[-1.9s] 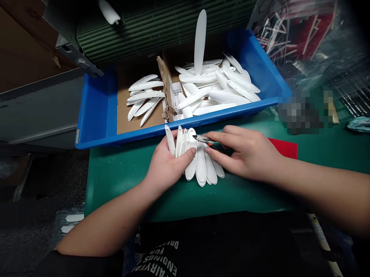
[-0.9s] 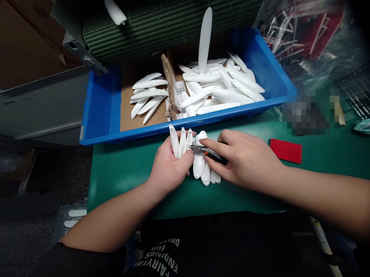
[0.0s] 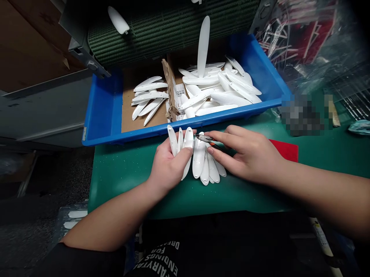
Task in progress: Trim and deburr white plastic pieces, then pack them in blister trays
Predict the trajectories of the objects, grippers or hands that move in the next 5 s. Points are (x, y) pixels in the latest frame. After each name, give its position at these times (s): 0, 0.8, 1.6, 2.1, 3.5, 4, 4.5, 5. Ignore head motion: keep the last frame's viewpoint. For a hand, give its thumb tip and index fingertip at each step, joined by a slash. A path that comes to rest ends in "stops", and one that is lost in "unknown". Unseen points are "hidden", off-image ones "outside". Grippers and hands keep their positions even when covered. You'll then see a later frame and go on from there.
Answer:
small black-handled flush cutters: (206, 140) (208, 138) (203, 146) (202, 148) (213, 131) (204, 144) (205, 149) (206, 151)
bunch of white plastic blades: (181, 143) (178, 142) (181, 140) (181, 141) (187, 143) (189, 151) (188, 148) (189, 148)
left hand: (194, 147)/(194, 132) (190, 143)/(192, 130) (194, 148)/(187, 139) (191, 147)/(185, 142) (192, 142)/(195, 142) (199, 147)/(191, 146) (195, 150)/(189, 149) (194, 152)/(188, 150)
right hand: (212, 150)/(204, 135) (214, 147)/(206, 132) (207, 154)/(202, 141) (205, 155)/(201, 139) (214, 141)/(209, 126) (208, 152)/(202, 138) (207, 155)/(203, 140) (207, 156)/(203, 143)

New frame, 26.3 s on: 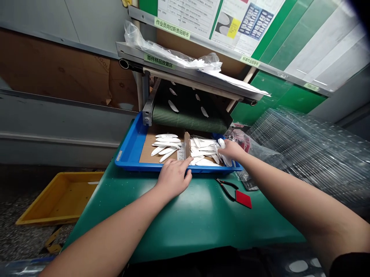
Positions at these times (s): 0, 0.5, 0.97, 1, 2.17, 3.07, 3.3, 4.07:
handful of white plastic blades: (224, 150) (221, 146) hidden hidden (232, 147) (233, 156) (232, 160) (234, 161)
right hand: (219, 150)/(222, 147) (217, 148)/(219, 143) (198, 146)/(199, 137) (198, 146)/(200, 137) (222, 147)/(224, 145) (224, 149)/(224, 152) (222, 155)/(224, 156) (222, 159)/(225, 157)

